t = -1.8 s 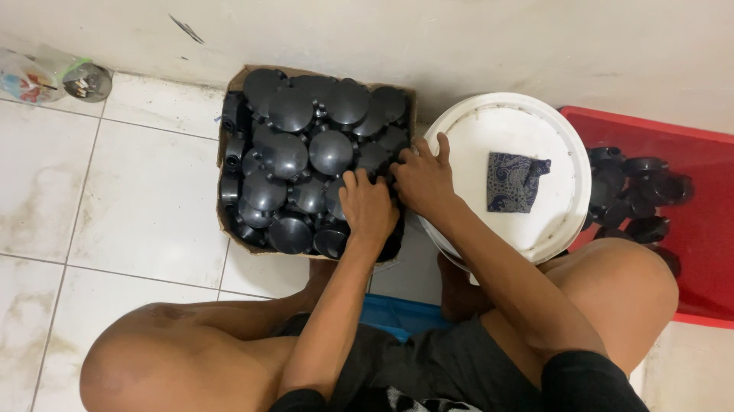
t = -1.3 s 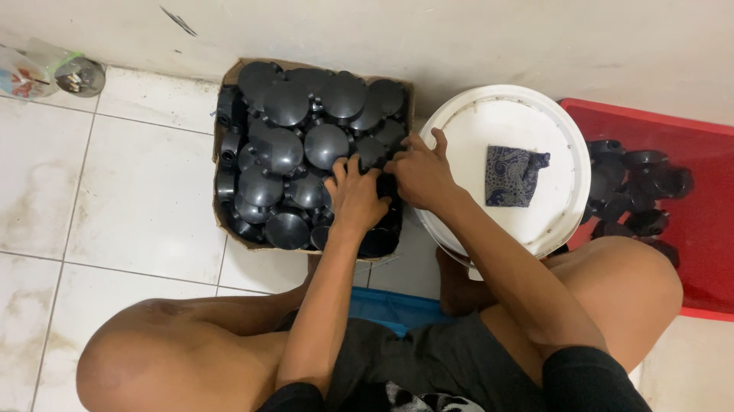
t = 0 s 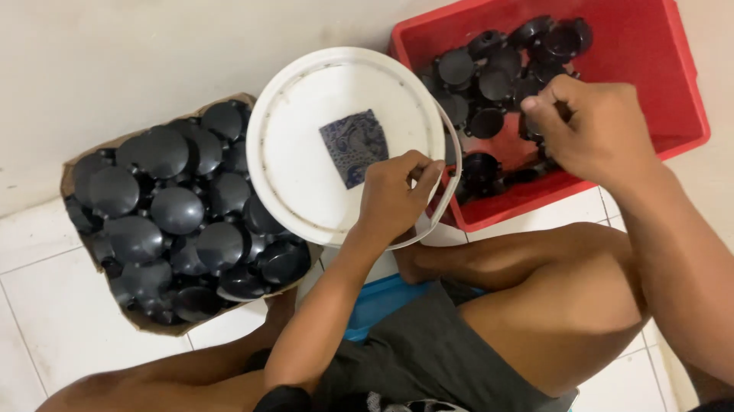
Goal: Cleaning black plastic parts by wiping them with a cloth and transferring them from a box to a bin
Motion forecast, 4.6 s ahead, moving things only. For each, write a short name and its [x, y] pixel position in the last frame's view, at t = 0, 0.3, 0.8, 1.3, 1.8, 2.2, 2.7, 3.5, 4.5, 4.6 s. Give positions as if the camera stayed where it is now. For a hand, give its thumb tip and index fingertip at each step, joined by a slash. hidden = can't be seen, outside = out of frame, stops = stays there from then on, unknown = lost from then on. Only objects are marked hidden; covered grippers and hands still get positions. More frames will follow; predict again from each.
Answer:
blue patterned cloth: [354, 147] [354, 147] [354, 147] [354, 147] [354, 147] [354, 147] [354, 147] [346, 148] [340, 153] [329, 152]
round black plastic part: hidden hidden hidden hidden [469, 164] [528, 129] [426, 104] [327, 165] [320, 166] [320, 158]
left hand: [440, 167]/[436, 175] [519, 120]/[515, 154] [471, 164]/[469, 168] [462, 169]/[455, 180] [461, 169]/[448, 168] [520, 141]/[495, 117] [434, 150]/[381, 77] [339, 196]/[294, 149] [326, 177]/[295, 145] [320, 178]/[295, 145]
right hand: [531, 100]/[547, 120] [575, 115]/[577, 112] [465, 188]/[460, 193] [468, 184]/[465, 181] [489, 159]/[487, 156] [553, 129]/[551, 118] [468, 90]/[463, 83] [367, 154]/[342, 133] [323, 205]/[321, 152] [321, 227]/[305, 176]

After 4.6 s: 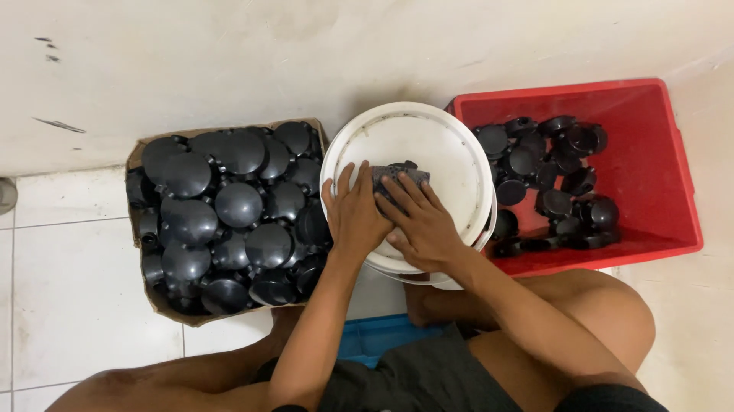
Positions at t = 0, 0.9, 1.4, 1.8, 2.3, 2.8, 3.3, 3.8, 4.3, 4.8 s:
blue patterned cloth: [401, 180] [422, 174] [391, 180] [392, 177] [403, 192] [398, 176] [368, 197] [407, 196] [384, 187] [377, 183]
round black plastic part: [390, 183] [400, 182] [383, 197] [390, 200] [391, 200] [387, 194] [355, 198] [352, 173] [356, 175] [355, 180]
left hand: [386, 200]/[370, 168] [419, 227]/[374, 155] [409, 228]/[367, 160] [406, 225]/[386, 171] [400, 217]/[383, 179] [405, 215]/[372, 172] [384, 220]/[361, 156] [344, 185]/[343, 149] [334, 166]/[368, 162] [330, 170]/[374, 167]
right hand: [383, 241]/[375, 195] [404, 180]/[429, 156] [408, 188]/[385, 178] [399, 183]/[388, 196] [404, 193]/[399, 199] [395, 173]/[382, 178] [376, 216]/[362, 176] [413, 203]/[400, 183] [381, 206]/[381, 182] [367, 214]/[383, 174]

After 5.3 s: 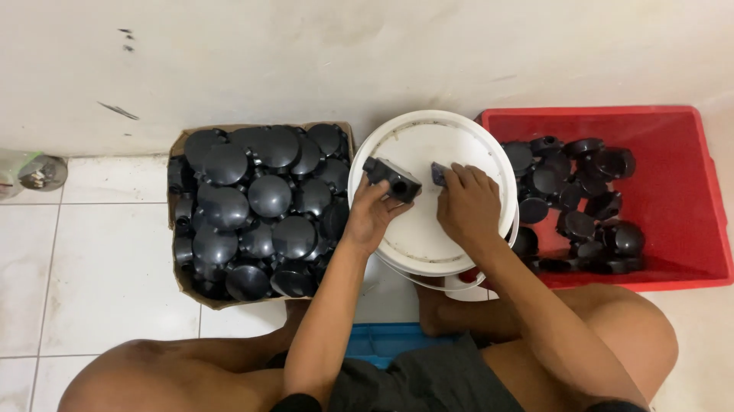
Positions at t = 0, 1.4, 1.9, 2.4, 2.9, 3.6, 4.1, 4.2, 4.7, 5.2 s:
blue patterned cloth: [440, 174] [458, 182] stops
round black plastic part: [391, 180] [316, 187] [314, 186] [310, 186] [310, 189] [306, 191] [315, 191] stops
left hand: [386, 181]/[389, 162] [307, 206]/[290, 204] [313, 213]/[303, 208] [277, 210]/[274, 205] [262, 214]/[254, 200] [259, 212]/[254, 200] [279, 193]/[280, 189] [294, 180]/[304, 188] [490, 191]/[481, 210] [579, 211]/[576, 227]
right hand: [447, 189]/[446, 171] [324, 176]/[322, 166] [318, 185]/[313, 166] [316, 190]/[314, 170] [318, 189]/[315, 172] [317, 193]/[312, 171] [342, 158]/[328, 148] [369, 142]/[357, 133] [610, 158]/[611, 148] [628, 222]/[623, 233]

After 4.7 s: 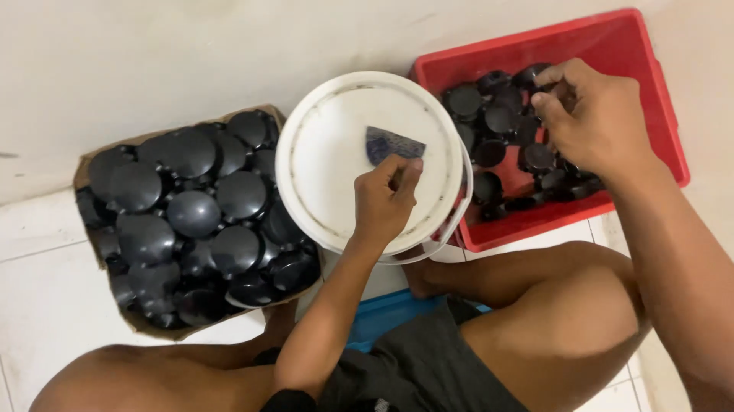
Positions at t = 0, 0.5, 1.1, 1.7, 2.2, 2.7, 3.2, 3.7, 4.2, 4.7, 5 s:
round black plastic part: [493, 211] [493, 211] [497, 206] [499, 193] [560, 129] [405, 120] [346, 143] [340, 137] stops
left hand: [418, 165]/[415, 186] [525, 156]/[525, 173] [498, 211]/[487, 203] [493, 198]/[481, 191] [545, 121]/[525, 108] [406, 164]/[361, 97] [333, 168]/[321, 161] [328, 160]/[324, 164] [324, 159]/[322, 165] [325, 158]/[318, 163] [332, 164]/[320, 160]
right hand: [541, 96]/[541, 85] [580, 152]/[576, 164] [514, 196]/[515, 200] [528, 180]/[523, 180] [588, 133]/[585, 117] [443, 116]/[431, 112] [402, 136]/[389, 123] [357, 173]/[370, 114] [353, 180]/[328, 142] [387, 119]/[364, 119] [449, 87]/[451, 82]

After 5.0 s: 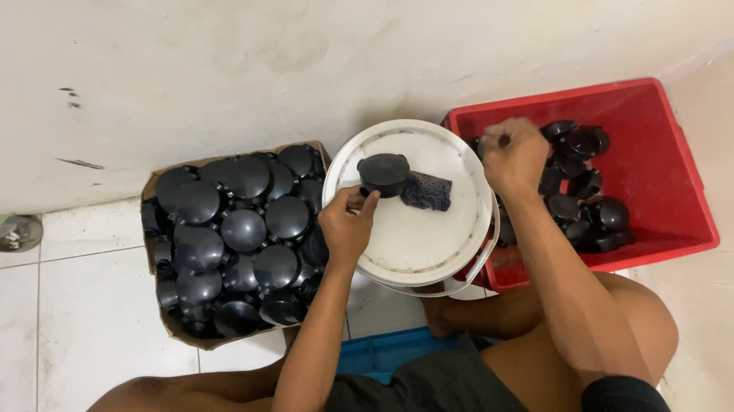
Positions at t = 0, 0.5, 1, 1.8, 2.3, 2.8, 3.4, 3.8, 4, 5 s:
blue patterned cloth: [427, 191] [421, 180] [385, 182] [385, 175] [379, 182] [390, 188] [421, 174] [431, 159] [395, 183] [390, 177]
round black plastic part: [384, 173] [384, 173] [376, 165] [375, 164] [374, 179] [382, 176] [391, 169] [395, 178] [382, 190] [380, 189]
left hand: [375, 195]/[364, 191] [374, 193]/[364, 193] [365, 196]/[364, 195] [368, 195]/[366, 197] [366, 202]/[368, 203] [382, 205]/[373, 203] [374, 195]/[365, 184] [406, 199]/[370, 152] [399, 212]/[370, 154] [383, 210]/[354, 156]
right hand: [485, 136]/[487, 132] [431, 190]/[428, 183] [388, 207]/[373, 193] [403, 207]/[371, 186] [394, 199]/[362, 182] [386, 192]/[387, 195] [416, 171]/[417, 174] [446, 154]/[440, 165] [402, 210]/[390, 198] [377, 215]/[374, 176]

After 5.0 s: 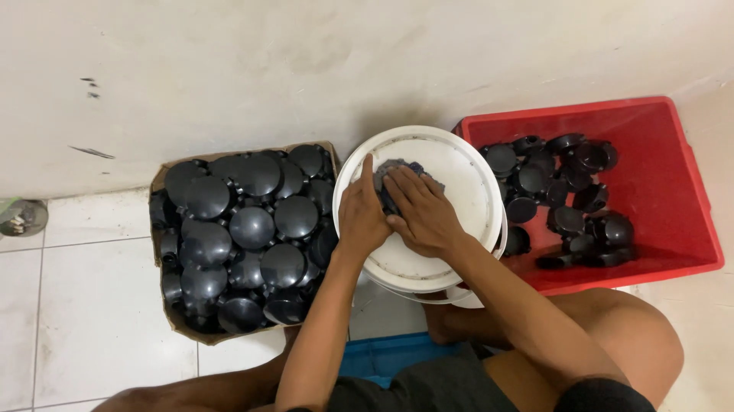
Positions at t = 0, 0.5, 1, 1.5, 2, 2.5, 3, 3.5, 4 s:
blue patterned cloth: [401, 181] [407, 178] [412, 175] [429, 199] [410, 216] [431, 179] [426, 181] [404, 195] [401, 189]
round black plastic part: [390, 192] [406, 202] [405, 203] [404, 195] [384, 177] [410, 196] [401, 194] [390, 203] [387, 199]
left hand: [391, 213]/[367, 158] [409, 226]/[392, 172] [403, 216]/[404, 178] [399, 211]/[388, 173] [393, 199]/[351, 157] [408, 219]/[389, 163] [397, 215]/[387, 179] [397, 215]/[394, 184] [392, 211]/[385, 181]
right hand: [386, 218]/[385, 179] [415, 176]/[421, 187] [423, 184]/[418, 170] [426, 204]/[415, 203] [416, 209]/[406, 210] [419, 188]/[420, 173] [417, 189]/[415, 193] [396, 213]/[396, 184] [385, 217]/[399, 178]

